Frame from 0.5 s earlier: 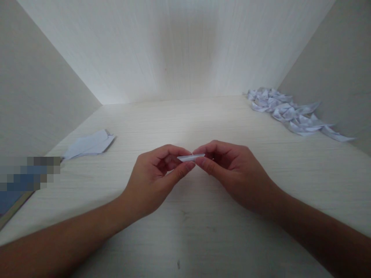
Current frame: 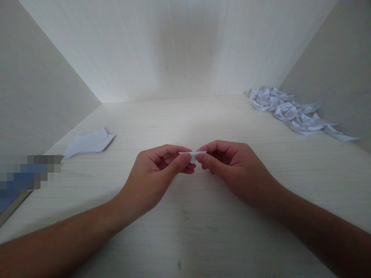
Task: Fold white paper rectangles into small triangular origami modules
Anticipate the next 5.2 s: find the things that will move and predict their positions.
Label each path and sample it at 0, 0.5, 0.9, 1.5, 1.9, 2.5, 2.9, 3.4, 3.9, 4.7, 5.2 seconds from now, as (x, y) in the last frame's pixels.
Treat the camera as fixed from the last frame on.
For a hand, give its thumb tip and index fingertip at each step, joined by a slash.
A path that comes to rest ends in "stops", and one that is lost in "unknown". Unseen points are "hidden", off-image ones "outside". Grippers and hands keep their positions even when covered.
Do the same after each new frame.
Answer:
small folded white paper: (193, 156) (193, 156) (193, 156) (194, 155) (193, 154) (192, 155) (192, 157) (194, 157) (193, 157) (192, 162) (192, 170)
left hand: (194, 154)/(194, 155) (195, 154)/(194, 155) (194, 156)/(195, 154) (192, 152)/(199, 152) (193, 153)/(196, 148) (195, 157)/(194, 154) (198, 161)/(196, 159) (194, 152)/(199, 157) (193, 154)/(199, 154) (195, 157)/(200, 165) (204, 166)/(196, 171)
right hand: (195, 155)/(194, 161) (196, 153)/(196, 163) (194, 154)/(195, 162) (194, 153)/(194, 156) (194, 154)/(194, 156) (191, 157)/(191, 158) (191, 159)/(193, 164) (194, 156)/(192, 159) (192, 157)/(191, 159) (189, 159)/(192, 163) (192, 166)/(192, 175)

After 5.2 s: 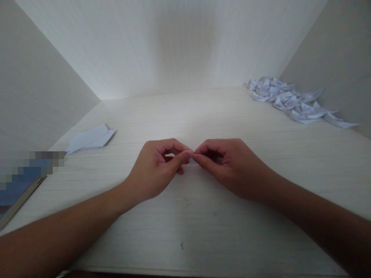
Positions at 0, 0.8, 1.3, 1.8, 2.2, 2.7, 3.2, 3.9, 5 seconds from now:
small folded white paper: (192, 159) (192, 152) (192, 147) (196, 144) (192, 142) (185, 136) (188, 136) (189, 135) (191, 146)
left hand: (203, 155)/(195, 160) (188, 142)/(184, 151) (185, 141)/(186, 146) (186, 142)/(190, 144) (188, 132)/(185, 145) (178, 125)/(181, 139) (183, 129)/(186, 139) (187, 134)/(186, 132) (186, 146)/(184, 138)
right hand: (191, 155)/(192, 165) (199, 148)/(204, 156) (196, 152)/(197, 145) (198, 143)/(197, 144) (198, 142)/(198, 144) (191, 132)/(187, 136) (192, 133)/(190, 136) (195, 134)/(201, 139) (192, 148)/(190, 146)

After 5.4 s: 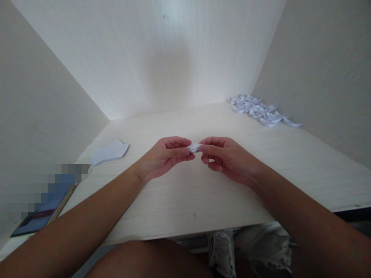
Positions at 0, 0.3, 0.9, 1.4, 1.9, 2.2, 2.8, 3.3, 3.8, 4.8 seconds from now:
right hand: (196, 150)/(199, 150) (196, 150)/(197, 150) (196, 151)/(199, 149) (195, 154)/(199, 150) (197, 158)/(199, 150) (198, 154)/(197, 151) (196, 153)/(196, 153) (196, 152)/(196, 153) (188, 151)/(195, 153) (194, 145)/(191, 151)

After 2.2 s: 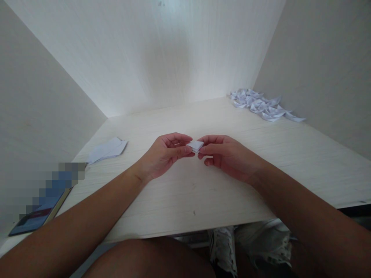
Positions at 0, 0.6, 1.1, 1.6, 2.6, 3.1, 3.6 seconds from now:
small folded white paper: (195, 146) (194, 148) (194, 147) (192, 148) (192, 144) (188, 140) (188, 137)
left hand: (193, 148)/(191, 140) (192, 150)/(189, 141) (194, 149)/(192, 142) (197, 148)/(193, 143) (193, 141)/(191, 139) stops
right hand: (197, 151)/(196, 147) (195, 150)/(196, 150) (195, 148)/(196, 150) (187, 147)/(194, 150) (194, 142)/(191, 147) (193, 141)/(190, 145) (192, 138)/(189, 137)

